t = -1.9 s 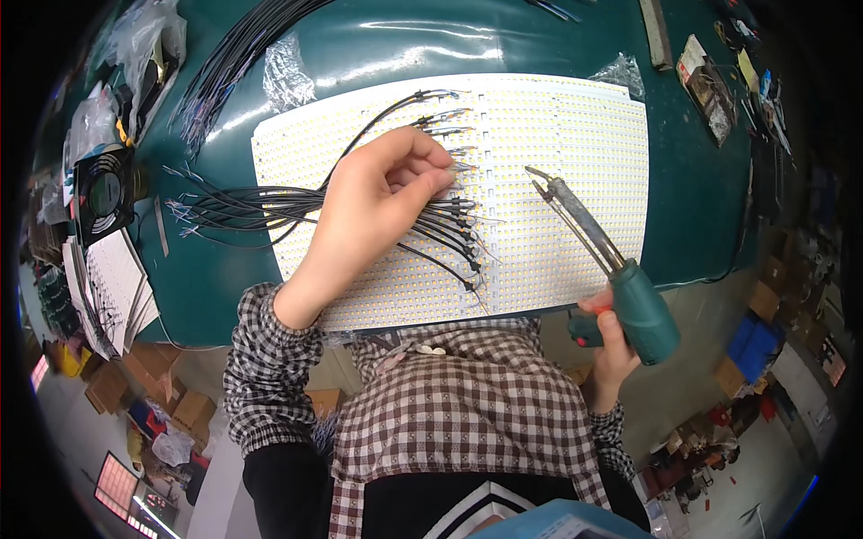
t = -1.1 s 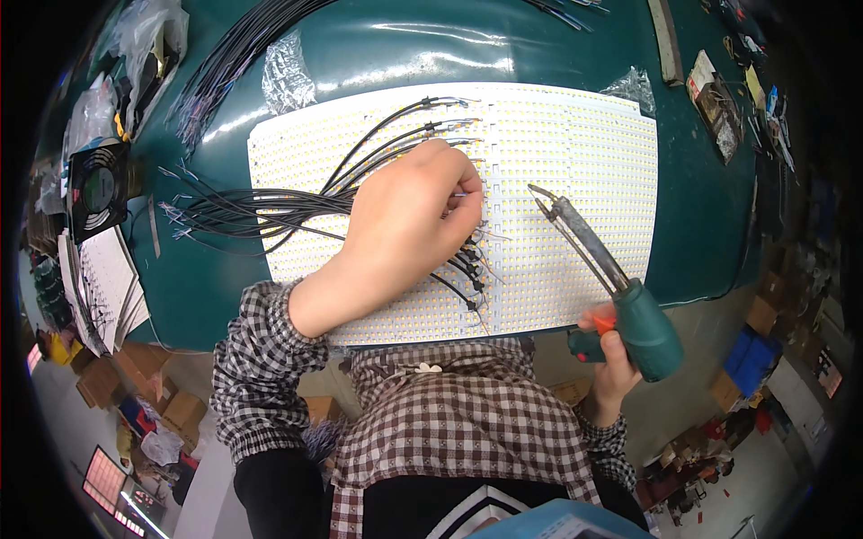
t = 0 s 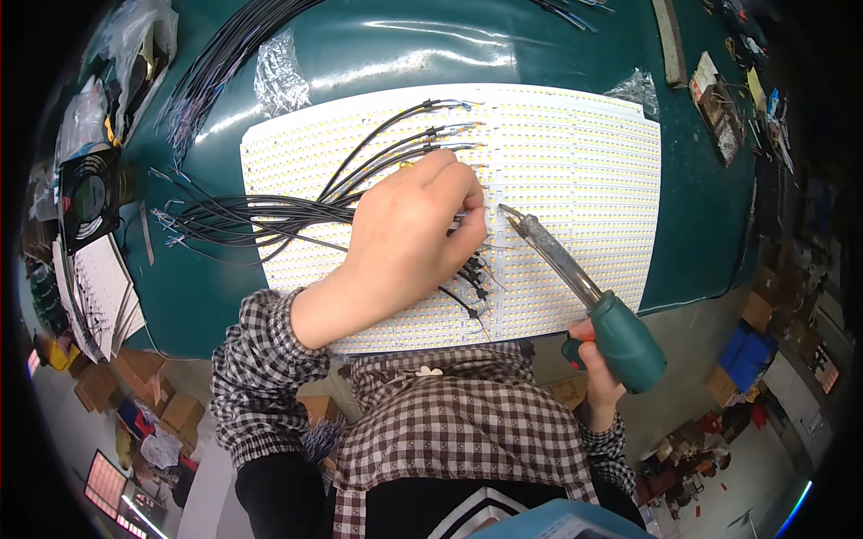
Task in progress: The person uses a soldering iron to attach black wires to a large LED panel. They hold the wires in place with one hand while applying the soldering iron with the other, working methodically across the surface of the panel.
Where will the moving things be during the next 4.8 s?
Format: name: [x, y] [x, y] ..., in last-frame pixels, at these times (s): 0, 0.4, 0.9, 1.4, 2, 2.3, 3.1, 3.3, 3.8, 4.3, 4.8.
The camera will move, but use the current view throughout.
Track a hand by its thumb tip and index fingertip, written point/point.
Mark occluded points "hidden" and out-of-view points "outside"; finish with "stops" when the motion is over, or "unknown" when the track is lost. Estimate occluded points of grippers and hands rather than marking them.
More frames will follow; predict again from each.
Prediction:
green soldering gun: [603, 305] [598, 304] [600, 304] [610, 303] [619, 304] [619, 304] [628, 301] stops
black wire: hidden hidden hidden hidden hidden [307, 229] [319, 219] [318, 217] [307, 213] [297, 212] [312, 221]
left hand: [470, 207]/[465, 203] [471, 210]/[465, 206] [468, 207]/[463, 203] [466, 215]/[465, 207] [443, 257]/[437, 240] [459, 241]/[444, 225] [458, 215]/[465, 206] [454, 209]/[462, 198] [438, 218]/[461, 208] [432, 212]/[456, 197] [456, 213]/[456, 207]
right hand: [565, 343]/[580, 320] [560, 342]/[579, 320] [563, 343]/[578, 319] [580, 343]/[586, 319] [595, 342]/[594, 316] [595, 342]/[595, 314] [603, 341]/[605, 309] [606, 340]/[606, 307] [606, 340]/[608, 306] stops

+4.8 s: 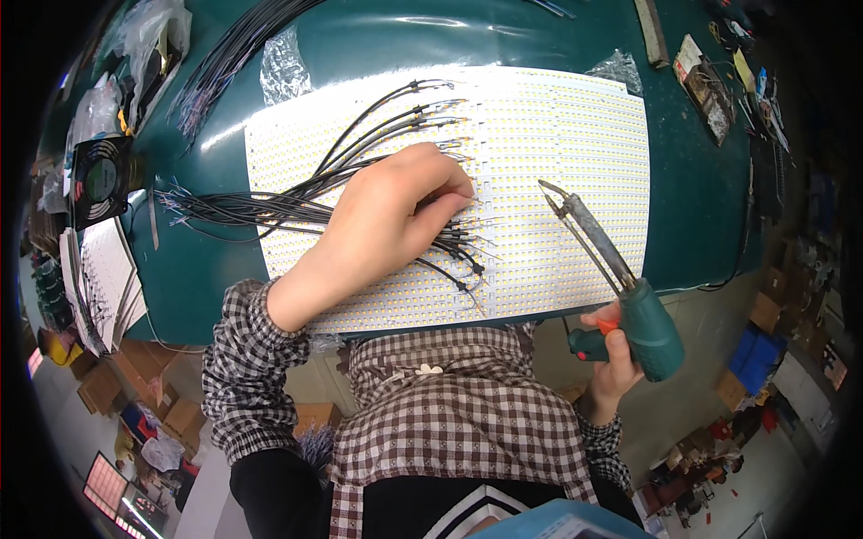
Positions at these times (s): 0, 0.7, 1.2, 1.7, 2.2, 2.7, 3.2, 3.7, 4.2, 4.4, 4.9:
green soldering gun: [634, 290] [613, 300] [597, 299] [594, 299] [603, 297] [620, 294] [627, 296] [625, 297] [622, 296] [618, 301] [593, 304]
left hand: [455, 201]/[454, 195] [463, 204]/[457, 197] [466, 205]/[456, 199] [466, 207]/[458, 199] [465, 206]/[457, 199] [443, 243]/[438, 229] [470, 219]/[468, 203] [463, 212]/[454, 207] [452, 213]/[447, 208] [457, 214]/[449, 213] [458, 218]/[450, 216]
right hand: [609, 334]/[616, 293] [576, 343]/[594, 310] [561, 341]/[579, 315] [558, 340]/[576, 317] [565, 340]/[580, 317] [590, 336]/[595, 312] [602, 337]/[607, 300] [599, 339]/[607, 299] [599, 335]/[596, 304] [580, 345]/[604, 304] [560, 343]/[576, 320]

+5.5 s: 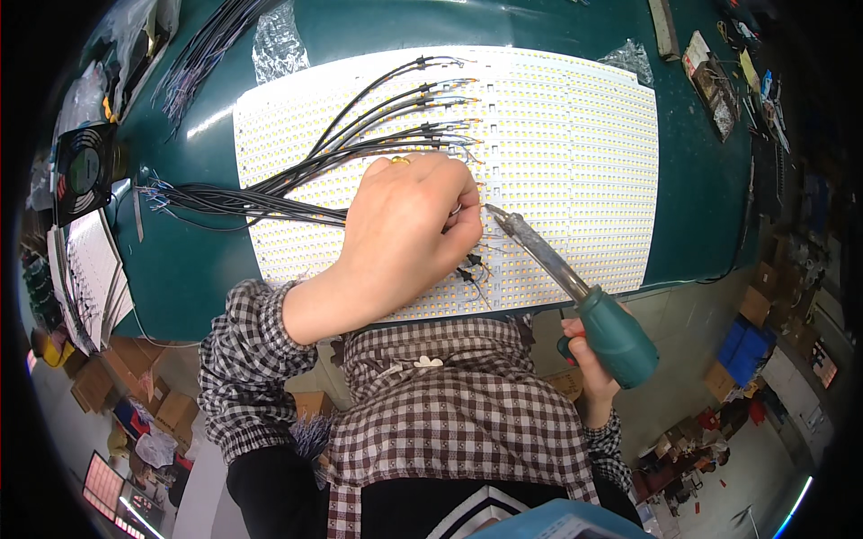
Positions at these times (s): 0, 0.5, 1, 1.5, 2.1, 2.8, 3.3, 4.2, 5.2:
green soldering gun: [591, 299] [603, 299] [618, 295] [624, 291] [626, 293] [609, 305] [587, 304] [597, 303] [619, 292]
black wire: hidden hidden hidden [310, 195] [308, 213] [309, 212] [308, 212] [307, 212] [309, 184]
bunch of black wires: [299, 214] [299, 214] [299, 209] [295, 246] [292, 244] stops
left hand: [465, 209]/[457, 209] [464, 208]/[456, 209] [437, 253]/[446, 225] [446, 276]/[445, 263] [458, 220]/[459, 215] [459, 218]/[457, 215] [459, 220]/[457, 217] [459, 218]/[459, 213] [445, 251]/[445, 237]
right hand: [557, 337]/[576, 316] [564, 338]/[577, 319] [595, 333]/[595, 307] [598, 332]/[603, 296] [600, 337]/[605, 299] [572, 342]/[583, 319] [554, 342]/[571, 318] [562, 341]/[574, 320] [592, 334]/[602, 294]

